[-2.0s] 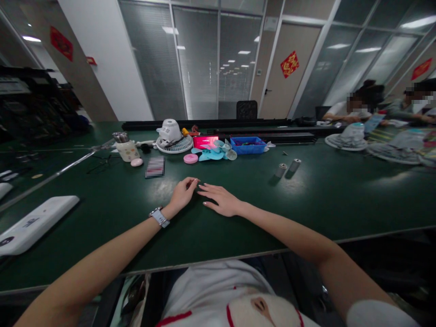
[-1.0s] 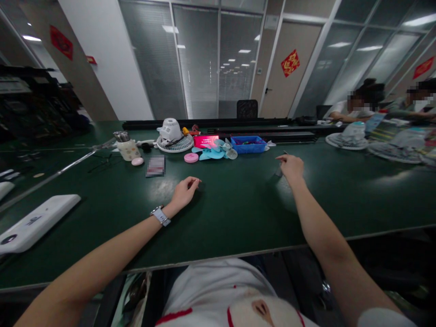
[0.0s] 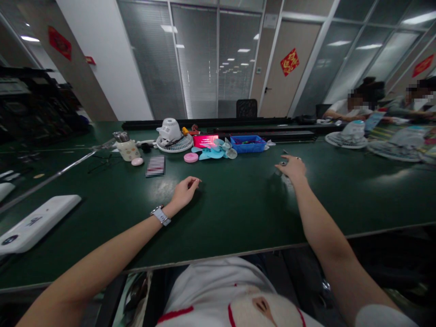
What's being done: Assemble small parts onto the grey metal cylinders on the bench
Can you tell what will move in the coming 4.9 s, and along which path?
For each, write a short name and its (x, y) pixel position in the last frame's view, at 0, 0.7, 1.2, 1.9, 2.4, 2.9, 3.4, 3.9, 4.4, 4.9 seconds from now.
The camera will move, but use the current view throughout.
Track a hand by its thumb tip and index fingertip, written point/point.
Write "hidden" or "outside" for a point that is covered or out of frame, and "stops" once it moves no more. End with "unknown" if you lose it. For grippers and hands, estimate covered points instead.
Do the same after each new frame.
grey metal cylinder: (283, 164) (220, 188) (215, 192) (262, 177) (285, 169) (285, 169) (285, 169) (285, 169) (285, 169) (269, 164)
left hand: (199, 180)/(200, 182) (217, 193)/(219, 184) (213, 184)/(215, 185) (200, 182)/(203, 181) (192, 182)/(197, 186) (192, 183)/(197, 187) (193, 183)/(198, 187) (193, 183)/(198, 188) (193, 184)/(198, 188) (202, 184)/(205, 183)
right hand: (277, 166)/(282, 157) (218, 198)/(211, 175) (211, 202)/(210, 193) unknown

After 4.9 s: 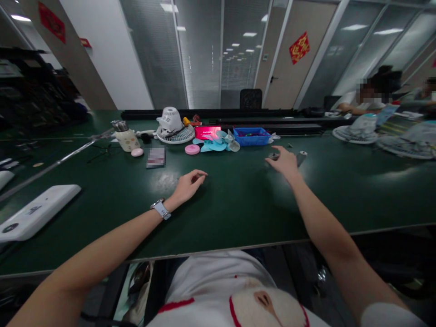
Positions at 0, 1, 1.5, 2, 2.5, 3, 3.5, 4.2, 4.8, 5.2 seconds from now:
grey metal cylinder: (274, 157) (229, 176) (284, 158) (283, 162) (283, 162) (283, 162) (283, 159) (220, 185) (240, 164) (283, 159)
left hand: (204, 177)/(207, 175) (209, 180)/(209, 178) (197, 175)/(202, 174) (193, 177)/(195, 184) (192, 177)/(194, 185) (192, 177)/(191, 186) (195, 178)/(194, 186) (219, 181)/(219, 179) (209, 182)/(209, 182) (201, 175)/(203, 172)
right hand: (267, 160)/(272, 148) (226, 179)/(225, 161) (279, 160)/(286, 152) (209, 188)/(202, 181) (256, 155)/(255, 154) (286, 155)/(286, 155) (275, 160)/(281, 156) (215, 190)/(212, 171) (236, 167)/(238, 159) (278, 159)/(283, 156)

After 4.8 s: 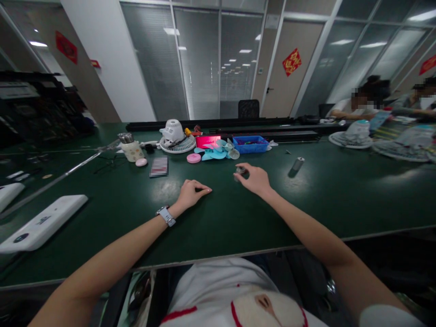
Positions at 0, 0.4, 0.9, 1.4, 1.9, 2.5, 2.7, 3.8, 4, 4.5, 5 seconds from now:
grey metal cylinder: (240, 172) (281, 165) (281, 168) (281, 168) (281, 168) (281, 168) (281, 168) (222, 191) (219, 189) (267, 164) (278, 168)
left hand: (210, 190)/(210, 190) (203, 183)/(204, 180) (201, 183)/(203, 182) (203, 184)/(203, 183) (202, 184)/(204, 183) (202, 185)/(204, 184) (202, 185)/(204, 184) (219, 186)/(221, 186) (213, 181)/(215, 180) (211, 190)/(211, 187) (203, 184)/(206, 183)
right hand: (236, 175)/(237, 167) (276, 166)/(281, 163) (218, 196)/(210, 187) (221, 191)/(212, 192) (254, 164)/(248, 161) (283, 161)/(279, 157) (283, 161)/(280, 158) (216, 199)/(214, 176) (215, 200)/(213, 180) (260, 168)/(266, 156) (251, 169)/(254, 156)

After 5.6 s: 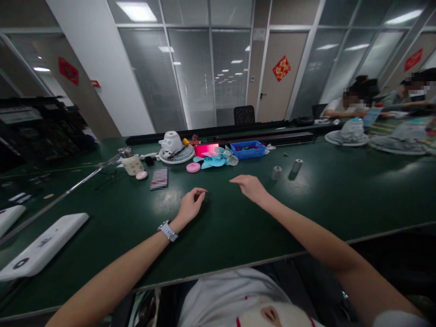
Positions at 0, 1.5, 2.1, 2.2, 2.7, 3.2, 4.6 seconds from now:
grey metal cylinder: (276, 173) (268, 169) (220, 199) (219, 199) (266, 169) (274, 174) (274, 174)
left hand: (204, 193)/(206, 192) (207, 193)/(208, 191) (218, 195)/(219, 194) (216, 192)/(218, 192) (212, 198)/(213, 199) (197, 192)/(204, 193) (199, 194)/(204, 198)
right hand: (242, 183)/(230, 181) (261, 172)/(263, 160) (216, 208)/(212, 185) (215, 208)/(212, 186) (261, 172)/(264, 160) (232, 187)/(227, 177) (279, 166)/(272, 162)

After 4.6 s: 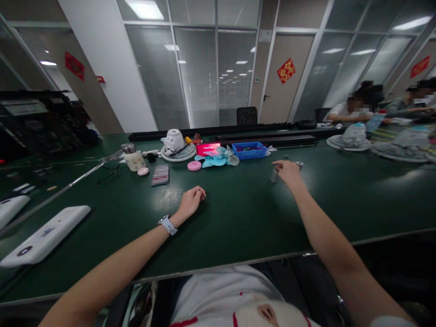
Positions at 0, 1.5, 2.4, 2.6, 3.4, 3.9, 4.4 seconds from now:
grey metal cylinder: (275, 175) (275, 175) (277, 173) (260, 174) (218, 196) (239, 179) (278, 171)
left hand: (199, 193)/(204, 197) (201, 194)/(207, 197) (202, 194)/(208, 198) (205, 193)/(210, 193) (216, 189)/(216, 189) (208, 199)/(208, 199) (201, 190)/(202, 189)
right hand: (279, 168)/(273, 164) (274, 171)/(277, 170) (271, 174)/(277, 167) (255, 174)/(263, 160) (214, 205)/(211, 195) (235, 184)/(236, 178) (271, 172)/(279, 164)

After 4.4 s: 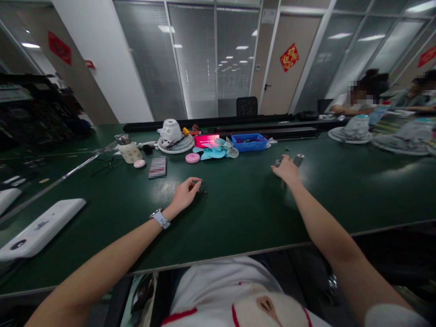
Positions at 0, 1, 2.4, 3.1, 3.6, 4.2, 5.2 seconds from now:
grey metal cylinder: (278, 163) (275, 168) (222, 188) (251, 164) (265, 166) (280, 167) (280, 167)
left hand: (200, 183)/(201, 182) (200, 183)/(200, 182) (214, 190)/(215, 183) (211, 193)/(211, 191) (198, 178)/(194, 173) (199, 179)/(195, 177) (201, 181)/(197, 178)
right hand: (271, 165)/(279, 157) (270, 157)/(266, 153) (218, 194)/(214, 170) (246, 171)/(248, 152) (265, 164)/(273, 149) (224, 192)/(210, 192) (283, 157)/(277, 155)

